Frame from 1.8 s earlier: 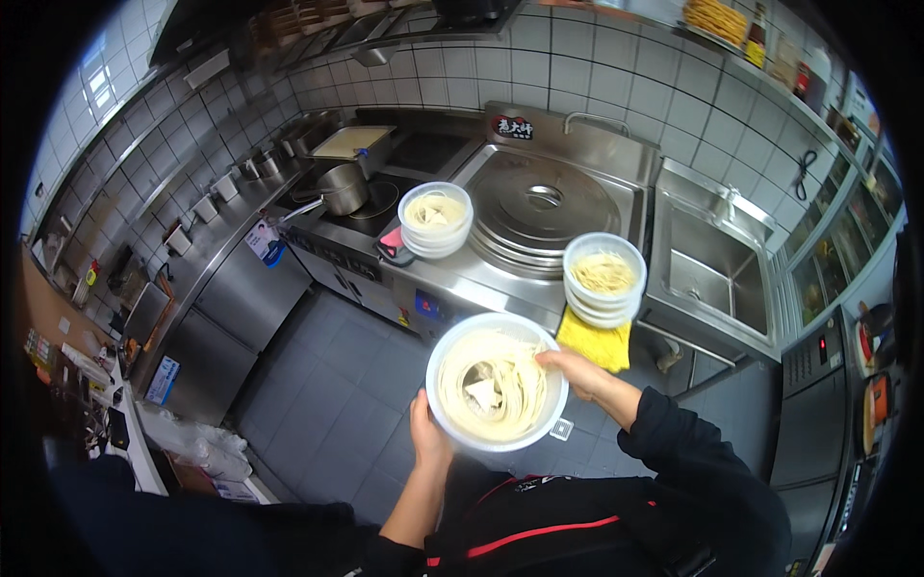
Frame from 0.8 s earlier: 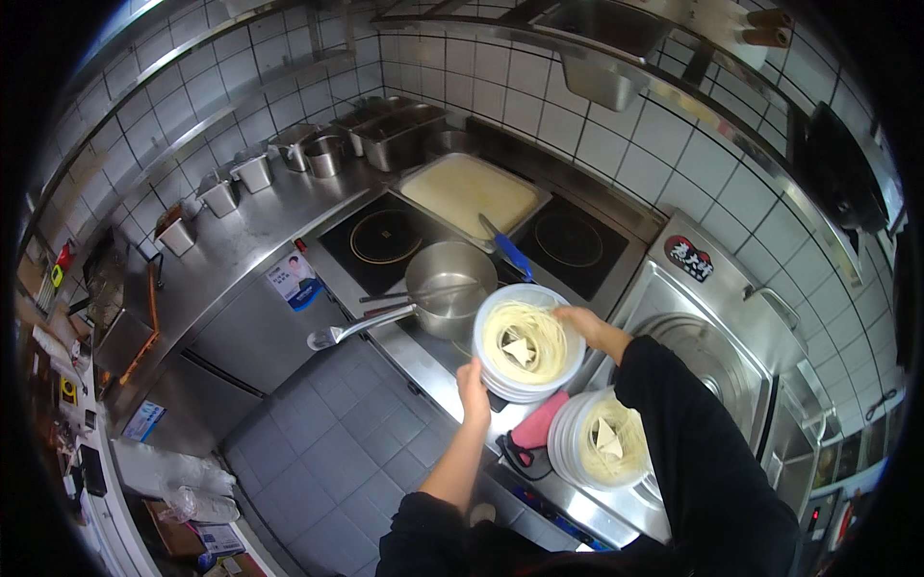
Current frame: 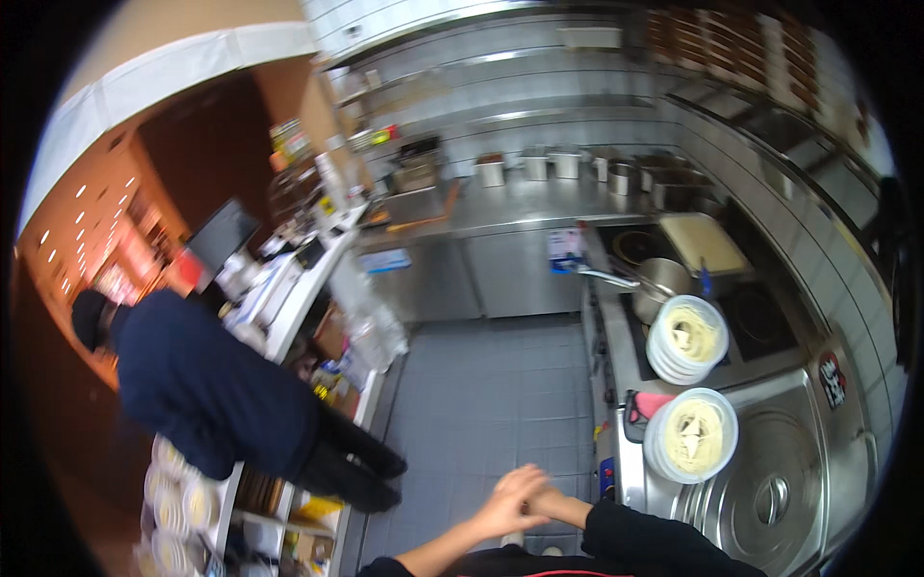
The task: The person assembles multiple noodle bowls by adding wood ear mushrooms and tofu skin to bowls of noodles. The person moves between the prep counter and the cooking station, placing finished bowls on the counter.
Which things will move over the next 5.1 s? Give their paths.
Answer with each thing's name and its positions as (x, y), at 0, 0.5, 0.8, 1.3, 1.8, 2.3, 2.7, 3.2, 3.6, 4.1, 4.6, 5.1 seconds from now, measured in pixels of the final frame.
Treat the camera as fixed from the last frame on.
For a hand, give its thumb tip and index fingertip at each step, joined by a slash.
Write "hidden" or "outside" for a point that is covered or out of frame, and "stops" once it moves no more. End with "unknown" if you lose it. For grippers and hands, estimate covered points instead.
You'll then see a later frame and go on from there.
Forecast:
handful of black wood ear mushrooms: hidden hidden hidden hidden hidden hidden hidden hidden hidden (159, 536) (161, 548) (168, 559)
left hand: (544, 516)/(545, 479) outside/(374, 571) outside outside outside outside/(242, 576) outside (152, 572)/(153, 571) (174, 546)/(170, 538) (161, 537)/(158, 536) (161, 549)/(159, 546) (166, 564)/(165, 560)
right hand: (519, 504)/(519, 500) (358, 558)/(360, 555) outside (220, 548)/(220, 546) (209, 554)/(206, 552) outside (193, 572)/(192, 571) (209, 551)/(209, 551) (199, 560)/(199, 560) (197, 559)/(199, 559) (160, 551)/(159, 542) (168, 556)/(164, 551)

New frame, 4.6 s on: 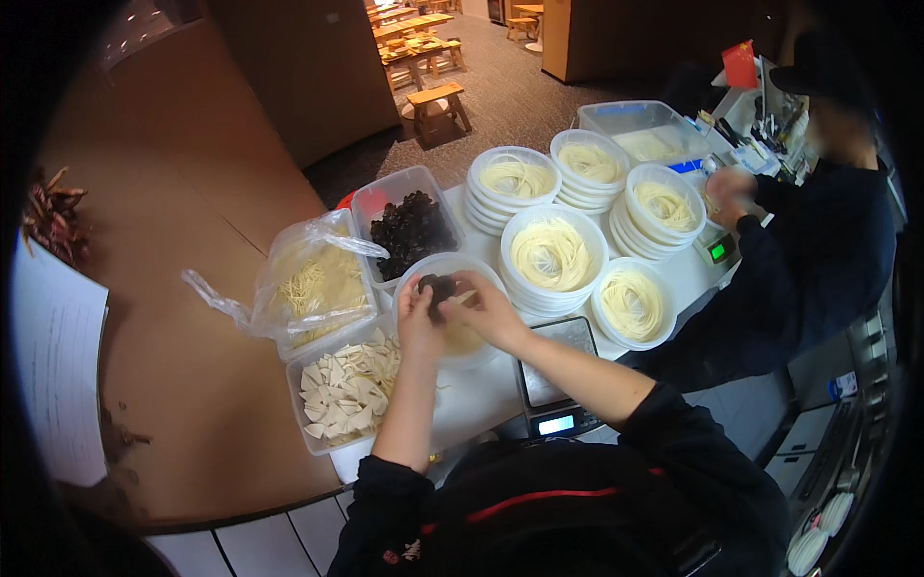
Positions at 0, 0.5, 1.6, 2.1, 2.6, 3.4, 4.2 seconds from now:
handful of black wood ear mushrooms: (437, 291) (425, 315) (434, 301) (445, 301) (442, 303) (439, 305) (419, 306)
left hand: (425, 288)/(417, 275) (393, 311)/(403, 305) (448, 302)/(441, 295) (459, 298)/(457, 294) (446, 301)/(444, 297) (447, 297)/(445, 298) (431, 298)/(433, 298)
right hand: (448, 307)/(453, 282) (449, 319)/(444, 301) (487, 277)/(484, 269) (471, 297)/(463, 289) (457, 298)/(451, 292) (455, 295)/(454, 291) (469, 307)/(462, 303)

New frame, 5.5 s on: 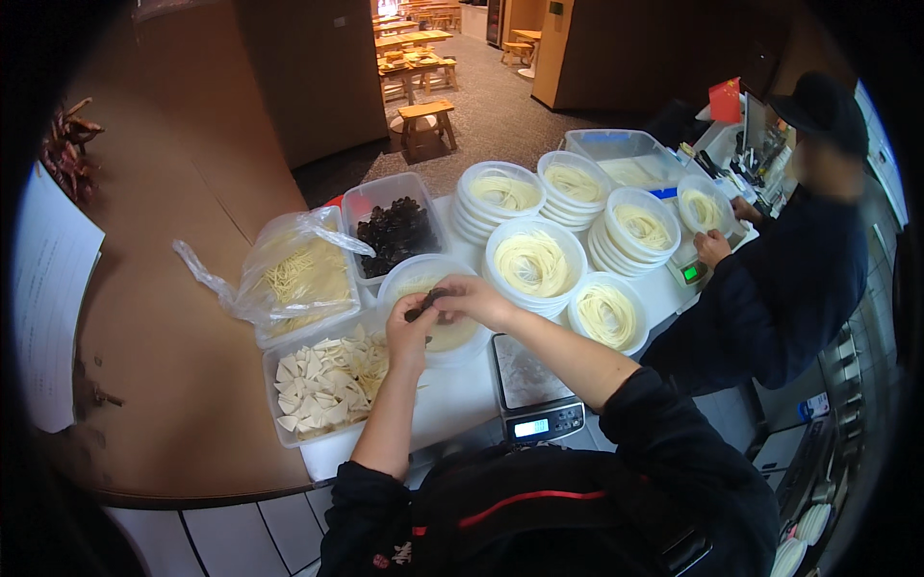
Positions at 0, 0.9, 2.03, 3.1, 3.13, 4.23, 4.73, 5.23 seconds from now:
handful of black wood ear mushrooms: (424, 304) (448, 307) (463, 298) (444, 320) (443, 321) (470, 301) (434, 304) (428, 308)
left hand: (434, 307)/(427, 298) (467, 306)/(460, 299) (464, 305)/(462, 289) (430, 301)/(431, 284) (421, 299)/(426, 282) (455, 306)/(457, 300) (428, 301)/(435, 300) (425, 310)/(426, 304)
right hand: (438, 302)/(434, 301) (470, 297)/(467, 297) (477, 307)/(474, 292) (469, 300)/(463, 300) (467, 305)/(462, 304) (466, 306)/(468, 295) (493, 206)/(494, 208) (462, 241)/(454, 235)

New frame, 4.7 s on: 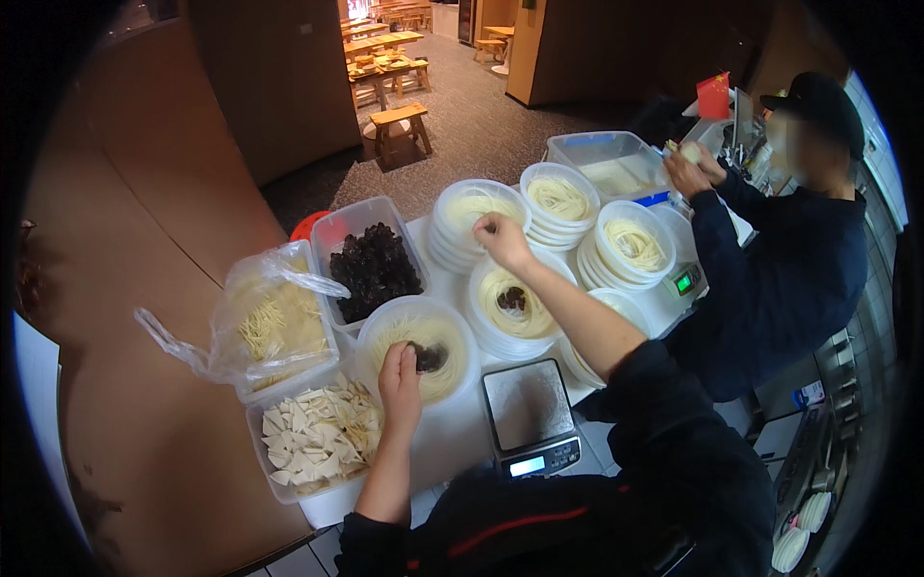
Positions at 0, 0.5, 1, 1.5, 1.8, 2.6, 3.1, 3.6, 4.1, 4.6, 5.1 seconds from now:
handful of black wood ear mushrooms: (417, 353) (410, 356) (431, 363) (434, 361) (424, 359) (473, 374) (467, 360) (495, 382) (565, 365) (610, 352) (610, 352)
left hand: (410, 351)/(418, 349) (408, 360)/(409, 352) (434, 369)/(430, 362) (434, 380)/(431, 375) (427, 371)/(424, 362) (353, 277)/(355, 279) (424, 360)/(420, 340) (460, 388)/(460, 378) (489, 403)/(486, 392) (425, 389)/(427, 380) (360, 443)/(360, 436)
right hand: (474, 233)/(475, 234) (442, 281)/(433, 272) (446, 371)/(442, 363) (432, 358)/(429, 362) (431, 343)/(422, 350) (473, 358)/(460, 366) (444, 361)/(440, 359) (481, 390)/(483, 380) (535, 361)/(533, 357) (602, 318)/(597, 315) (393, 283)/(386, 277)

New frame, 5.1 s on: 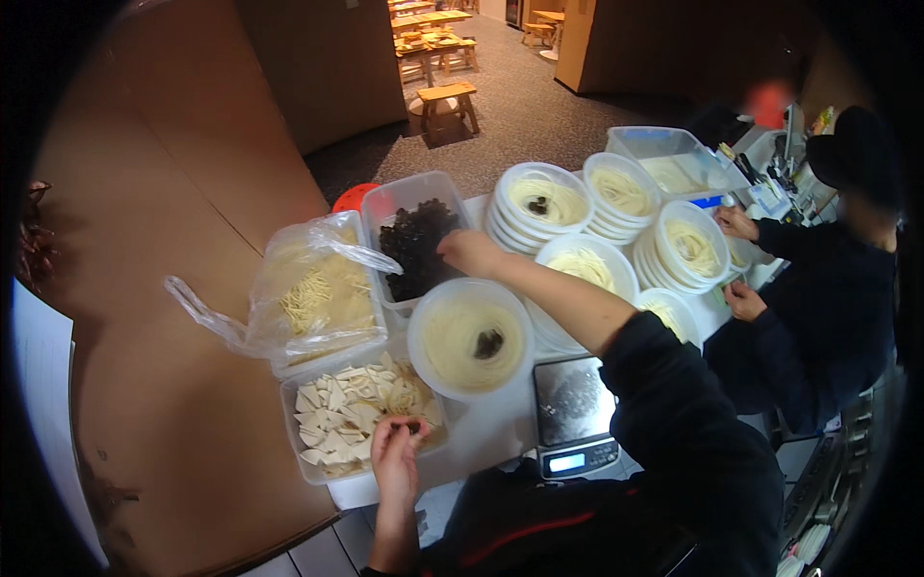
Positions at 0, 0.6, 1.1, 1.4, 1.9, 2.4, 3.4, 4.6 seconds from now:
small pinch of black wood ear mushrooms: hidden (430, 246) (497, 354) (528, 357) (553, 323) (507, 358) (628, 192) (625, 202)
left hand: (403, 428)/(404, 421) (388, 421)/(391, 415) (495, 351)/(489, 337) (524, 360)/(522, 349) (509, 359)/(507, 352) (512, 352)/(507, 345) (462, 386)/(464, 374) (336, 483)/(335, 478)
right hand: (448, 263)/(441, 255) (430, 242)/(431, 239) (510, 353)/(500, 342) (542, 358)/(536, 348) (551, 312)/(544, 311) (518, 346)/(516, 340) (629, 154)/(615, 162) (380, 446)/(345, 430)

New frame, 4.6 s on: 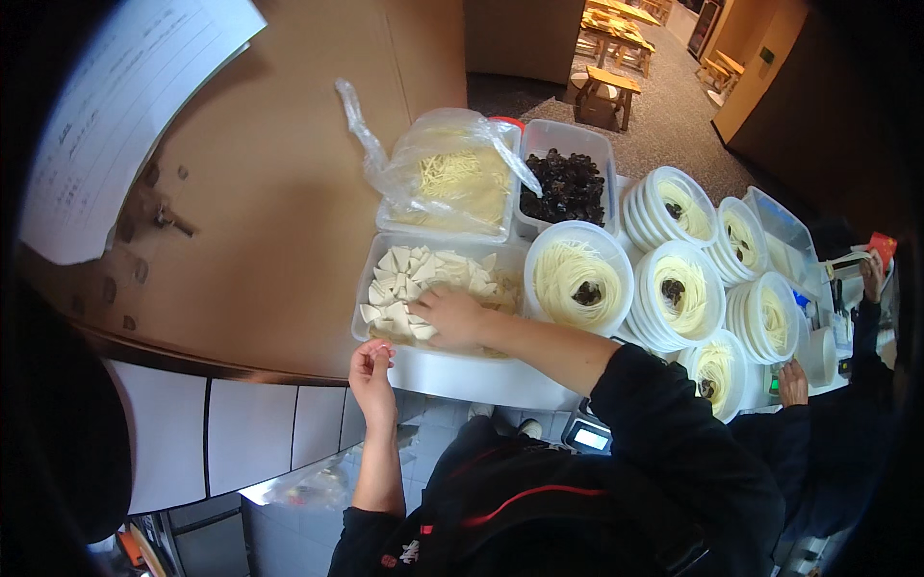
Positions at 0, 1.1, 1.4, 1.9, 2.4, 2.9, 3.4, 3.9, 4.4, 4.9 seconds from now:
handful of pale tofu skin triangles: (427, 306) (449, 294) (473, 307) (513, 323) (540, 335) (542, 329) (546, 327) (573, 345) (567, 332) (571, 341)
left hand: (381, 347)/(382, 342) (427, 278)/(455, 266) (455, 278)/(473, 272) (516, 301)/(531, 303) (548, 315)/(563, 320) (540, 305)/(563, 299) (538, 301)/(562, 291) (571, 322)/(598, 317) (554, 297)/(589, 295) (553, 298)/(588, 295)
right hand: (436, 337)/(413, 306) (469, 304)/(454, 278) (512, 266)/(506, 257) (572, 283)/(572, 264) (588, 284)/(589, 269) (592, 289)/(589, 282) (602, 303)/(599, 300) (607, 310)/(596, 299) (625, 292)/(614, 287) (574, 333)/(576, 320)

